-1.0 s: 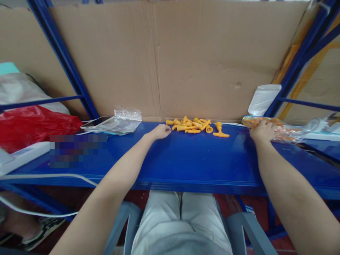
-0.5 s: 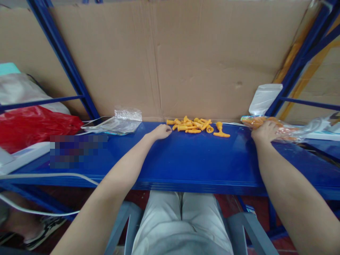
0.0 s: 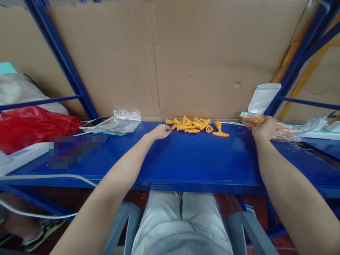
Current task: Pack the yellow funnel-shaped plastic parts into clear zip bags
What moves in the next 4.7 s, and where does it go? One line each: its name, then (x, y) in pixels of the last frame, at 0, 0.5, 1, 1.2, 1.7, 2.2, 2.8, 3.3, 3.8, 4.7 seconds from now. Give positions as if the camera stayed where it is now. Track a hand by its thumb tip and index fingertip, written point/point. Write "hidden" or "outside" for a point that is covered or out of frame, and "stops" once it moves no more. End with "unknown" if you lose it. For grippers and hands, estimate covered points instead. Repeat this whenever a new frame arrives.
clear plastic bag with colorful header: (257, 120) (249, 107) (212, 105) (191, 117) (181, 134) (184, 136) (187, 136) stops
bunch of yellow funnel-shaped plastic parts: (256, 120) (248, 107) (211, 105) (191, 117) (181, 133) (185, 136) (188, 136) stops
left hand: (170, 131)/(171, 132) (170, 131)/(171, 133) (170, 131)/(172, 133) (170, 131)/(173, 128) (168, 132)/(171, 125) (175, 126)/(175, 120) (178, 128)/(177, 124) stops
right hand: (254, 125)/(264, 119) (251, 114)/(255, 108) (219, 113)/(218, 106) (200, 121)/(198, 115) (188, 141)/(183, 135) (200, 142)/(189, 128) unknown

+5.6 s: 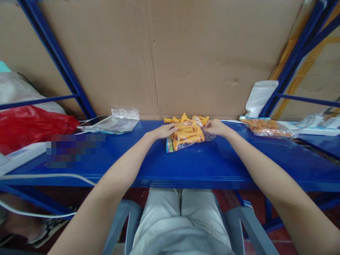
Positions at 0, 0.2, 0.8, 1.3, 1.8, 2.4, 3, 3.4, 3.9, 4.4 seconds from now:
left hand: (177, 128)/(178, 125) (177, 128)/(178, 125) (178, 128)/(177, 124) (178, 128)/(178, 125) (179, 129)/(178, 125) (178, 129)/(179, 127) (178, 129)/(179, 126) (178, 129)/(179, 126) (178, 129)/(172, 134) (176, 127)/(169, 133)
right hand: (205, 129)/(205, 132) (203, 126)/(204, 129) (208, 126)/(206, 128) (208, 126)/(208, 127) (202, 125)/(203, 124) (206, 136)/(202, 128) (203, 125)/(204, 128) (209, 126)/(208, 130) (194, 123)/(193, 118) (178, 159)/(173, 150)

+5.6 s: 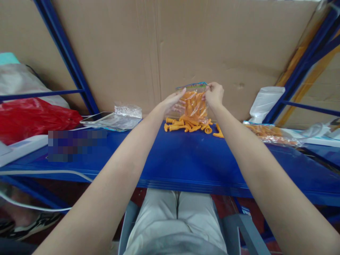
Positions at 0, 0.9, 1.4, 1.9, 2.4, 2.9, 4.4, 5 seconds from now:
clear plastic bag with colorful header: (193, 102) (195, 104) (196, 98) (194, 104) (193, 94) (192, 93) (183, 71) (189, 109)
bunch of yellow funnel-shaped plastic parts: (194, 106) (193, 109) (194, 112) (190, 114) (189, 114) (188, 115) (191, 121) (191, 121)
left hand: (186, 89)/(185, 95) (184, 94)/(186, 97) (187, 94)/(184, 92) (182, 100)/(184, 100) (184, 94)/(185, 93) (181, 97)/(182, 93) (168, 73)/(168, 65) (176, 113)/(181, 113)
right hand: (205, 84)/(201, 89) (204, 94)/(206, 97) (208, 84)/(208, 87) (197, 104)/(197, 106) (200, 88)/(199, 89) unknown

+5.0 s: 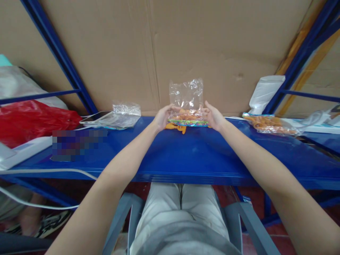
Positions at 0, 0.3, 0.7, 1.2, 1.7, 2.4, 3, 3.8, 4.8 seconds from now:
clear plastic bag with colorful header: (188, 103) (188, 108) (186, 104) (182, 102) (184, 98) (185, 94) (192, 101) (198, 113) (204, 130)
left hand: (174, 108)/(179, 108) (177, 114)/(174, 101) (173, 109)/(175, 111) (168, 107)/(172, 108) (169, 108)/(174, 110) (167, 109)/(171, 113) (172, 109)/(176, 113) (177, 113)/(180, 119) (185, 119)/(186, 124)
right hand: (203, 103)/(198, 111) (201, 110)/(201, 112) (197, 109)/(197, 111) (198, 110)/(201, 111) (203, 108)/(205, 109) (205, 109)/(208, 107) (207, 105)/(205, 110) (221, 103)/(221, 105) (205, 105)/(201, 97)

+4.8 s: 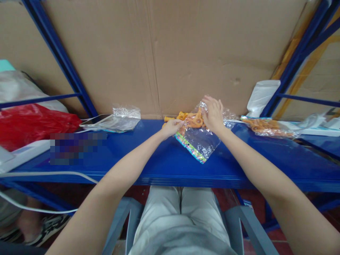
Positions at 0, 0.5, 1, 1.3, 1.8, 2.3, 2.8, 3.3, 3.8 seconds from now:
clear plastic bag with colorful header: (203, 132) (205, 141) (204, 141) (201, 139) (196, 138) (190, 129) (185, 111) (189, 107) (193, 107)
left hand: (185, 122)/(186, 127) (188, 127)/(189, 131) (187, 124)/(184, 130) (184, 121)/(181, 127) (176, 121)/(172, 126) (173, 116)/(170, 121) (162, 105)/(163, 110) (165, 107)/(167, 111) (169, 101)/(166, 98)
right hand: (204, 108)/(200, 100) (199, 117)/(196, 120) (201, 116)/(197, 116) (203, 115)/(200, 114) (206, 115)/(201, 114) (207, 109)/(209, 100) (206, 106)/(210, 106) (202, 107)/(203, 111) (210, 103)/(208, 105)

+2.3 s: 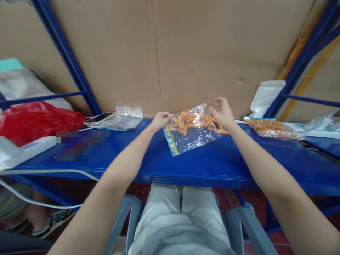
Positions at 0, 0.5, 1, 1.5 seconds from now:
clear plastic bag with colorful header: (192, 129) (187, 111) (192, 107) (196, 106)
left hand: (175, 115)/(172, 120) (165, 105)/(165, 109) (167, 106)/(169, 110) (172, 100)/(168, 97)
right hand: (209, 108)/(212, 100) (209, 106)/(213, 106) (204, 107)/(205, 111) (213, 103)/(210, 104)

